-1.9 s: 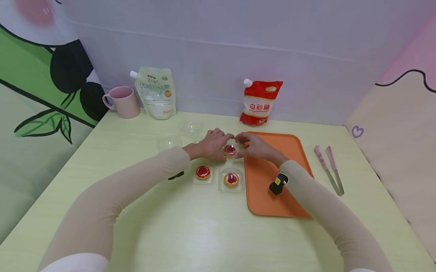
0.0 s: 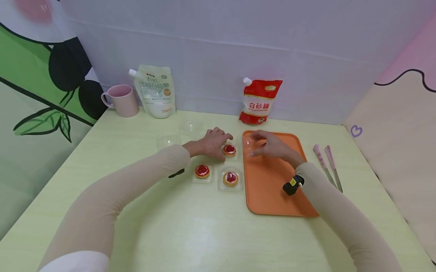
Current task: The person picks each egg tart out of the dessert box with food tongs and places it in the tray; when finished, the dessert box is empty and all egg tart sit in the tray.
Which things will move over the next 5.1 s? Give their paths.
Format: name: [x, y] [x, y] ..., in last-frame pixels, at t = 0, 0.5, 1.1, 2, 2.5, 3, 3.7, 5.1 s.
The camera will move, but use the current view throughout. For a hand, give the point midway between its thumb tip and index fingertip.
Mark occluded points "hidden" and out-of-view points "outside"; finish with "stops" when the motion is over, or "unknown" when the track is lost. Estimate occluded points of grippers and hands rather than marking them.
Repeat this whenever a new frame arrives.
clear plastic dessert box lid: [249, 144] [249, 141] [247, 140] [234, 128] [233, 128] [232, 123] [230, 112] [229, 125]
left hand: [223, 149] [224, 150] [224, 142] [228, 120] [227, 121] [221, 113] [217, 109] [218, 123]
right hand: [243, 145] [244, 142] [243, 139] [236, 125] [235, 123] [235, 117] [232, 111] [229, 125]

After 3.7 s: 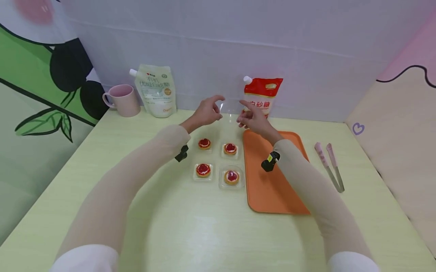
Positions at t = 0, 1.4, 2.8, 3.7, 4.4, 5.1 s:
clear plastic dessert box lid: [230, 111] [230, 124] [230, 125] [227, 127] stops
left hand: [217, 108] [218, 122] [218, 119] [206, 139] [219, 170] [224, 176]
right hand: [233, 110] [230, 124] [231, 122] [225, 128] [228, 150] [228, 173]

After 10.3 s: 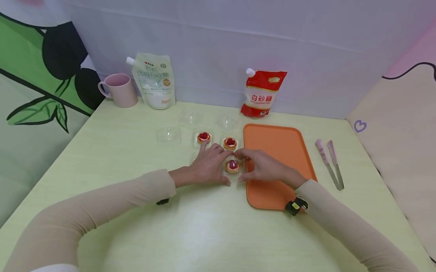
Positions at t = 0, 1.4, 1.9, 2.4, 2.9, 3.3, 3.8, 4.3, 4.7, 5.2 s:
clear plastic dessert box lid: [234, 164] [236, 161] [245, 160] [242, 158] [234, 147] [230, 140] [227, 136] [218, 131] [204, 128] [182, 132]
left hand: [227, 169] [226, 166] [224, 167] [226, 164] [227, 141] [222, 132] [216, 128] [204, 122] [189, 121] [167, 128]
right hand: [229, 167] [236, 162] [242, 161] [239, 159] [237, 146] [234, 133] [230, 128] [220, 129] [208, 122] [186, 129]

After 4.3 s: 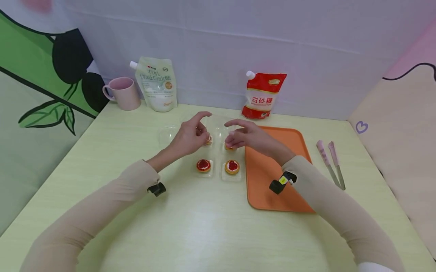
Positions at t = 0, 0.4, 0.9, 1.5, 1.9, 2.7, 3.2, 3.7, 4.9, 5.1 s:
clear plastic dessert box lid: [218, 132] [204, 129] [183, 133] [175, 148] [173, 152] [169, 155] [170, 159] stops
left hand: [204, 124] [190, 122] [169, 130] [161, 146] [158, 151] [155, 153] [154, 151] [151, 146] [204, 146] [205, 141]
right hand: [221, 130] [208, 123] [187, 131] [177, 144] [175, 148] [171, 152] [175, 147] [183, 143] [248, 121] [267, 122]

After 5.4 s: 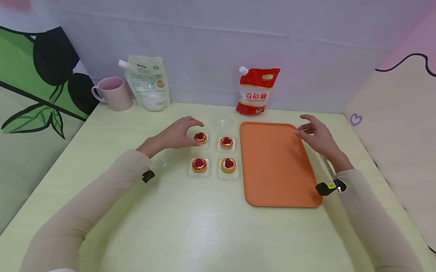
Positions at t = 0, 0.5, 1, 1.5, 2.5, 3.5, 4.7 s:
pink-tipped metal food tongs: [327, 156] [327, 156] [325, 158] [325, 158] [323, 145] [327, 131] [281, 124]
right hand: [291, 123] [317, 135] [319, 148] [320, 152] [326, 150] [340, 128] [298, 117]

